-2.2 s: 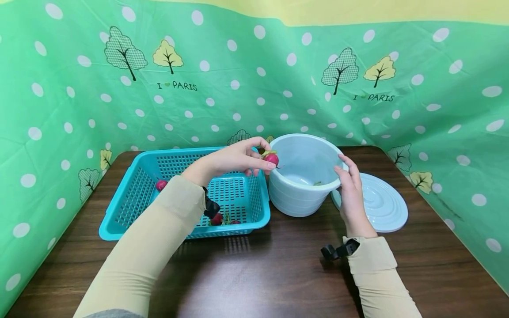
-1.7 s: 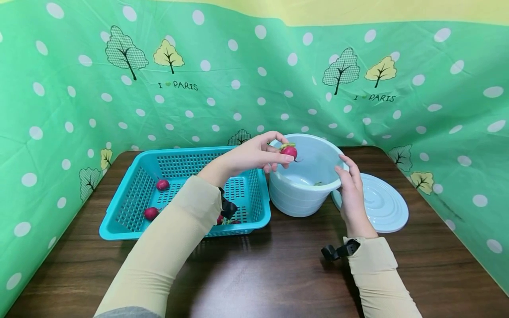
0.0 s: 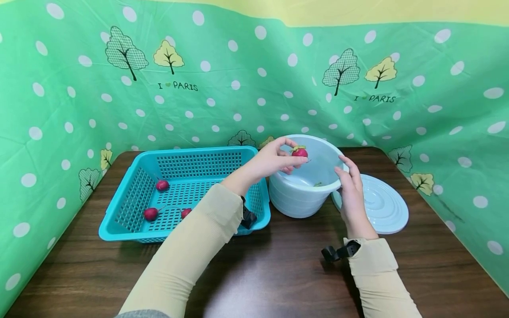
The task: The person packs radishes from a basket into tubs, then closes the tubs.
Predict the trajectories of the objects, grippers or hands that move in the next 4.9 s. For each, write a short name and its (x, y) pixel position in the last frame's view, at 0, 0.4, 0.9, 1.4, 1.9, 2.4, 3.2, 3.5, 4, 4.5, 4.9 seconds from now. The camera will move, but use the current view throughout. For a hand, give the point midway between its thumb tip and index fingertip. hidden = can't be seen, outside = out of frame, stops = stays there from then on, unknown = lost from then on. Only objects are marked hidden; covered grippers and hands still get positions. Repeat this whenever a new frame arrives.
red radish with short stem: (300, 155) (299, 156) (300, 184) hidden hidden hidden hidden hidden hidden hidden hidden
left hand: (310, 154) (309, 155) (308, 155) (309, 156) (305, 158) (291, 169) (283, 189) (277, 195) (264, 199) (257, 206) (256, 215)

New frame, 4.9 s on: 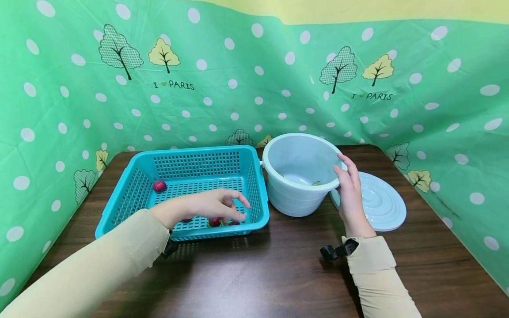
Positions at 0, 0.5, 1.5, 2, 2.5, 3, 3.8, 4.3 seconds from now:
left hand: (254, 215) (256, 219) (242, 221) (228, 216) (226, 222) (220, 226) (224, 225) (228, 223)

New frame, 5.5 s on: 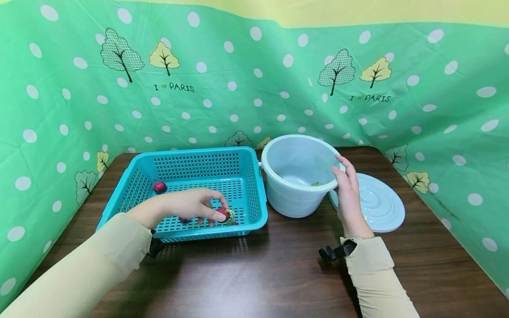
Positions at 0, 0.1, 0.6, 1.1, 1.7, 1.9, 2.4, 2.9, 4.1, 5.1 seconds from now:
red radish with green leaves: (223, 215) (222, 213) (221, 196) (222, 180) (234, 160) (241, 155) (256, 147) (268, 143) (282, 151) (296, 156)
left hand: (233, 217) (232, 216) (231, 199) (232, 182) (243, 160) (249, 155) (264, 146) (275, 142) (291, 149) (307, 154)

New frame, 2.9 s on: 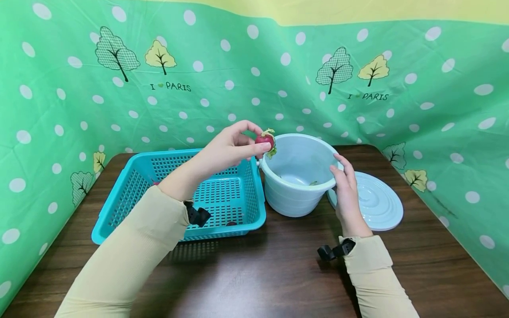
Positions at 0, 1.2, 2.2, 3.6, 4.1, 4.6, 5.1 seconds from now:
red radish with green leaves: (265, 142) (279, 150) (294, 156) (294, 160) hidden hidden hidden
left hand: (273, 142) (288, 149) (305, 153) (303, 159) (302, 159) (301, 158) (282, 168)

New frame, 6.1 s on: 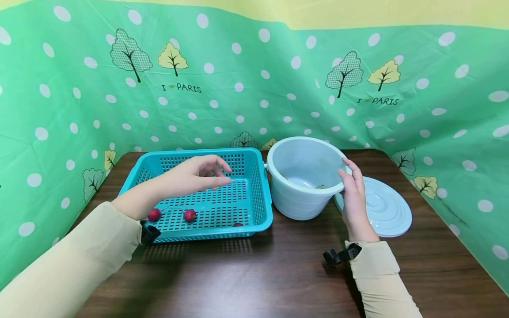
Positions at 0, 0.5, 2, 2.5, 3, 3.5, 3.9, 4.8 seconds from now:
red radish with long thin root: (190, 216) (190, 216) hidden (186, 216) (186, 218) (189, 209) (200, 207) (223, 191)
left hand: (237, 178) (218, 185) (207, 218) (195, 221) (192, 222) (198, 214) (208, 210) (234, 194)

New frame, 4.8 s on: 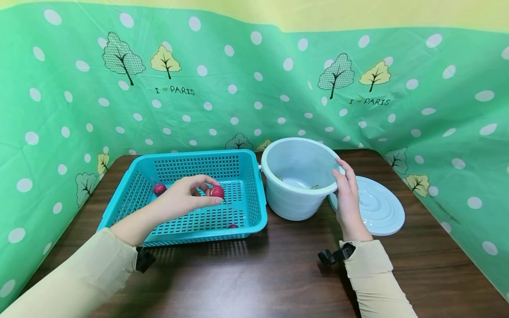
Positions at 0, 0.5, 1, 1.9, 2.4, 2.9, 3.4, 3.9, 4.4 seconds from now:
red radish with long thin root: (216, 193) (231, 180) (246, 172) (261, 158) (276, 155) (280, 160) (279, 166) stops
left hand: (228, 195) (242, 181) (257, 173) (272, 158) (286, 154) (291, 160) (291, 166) stops

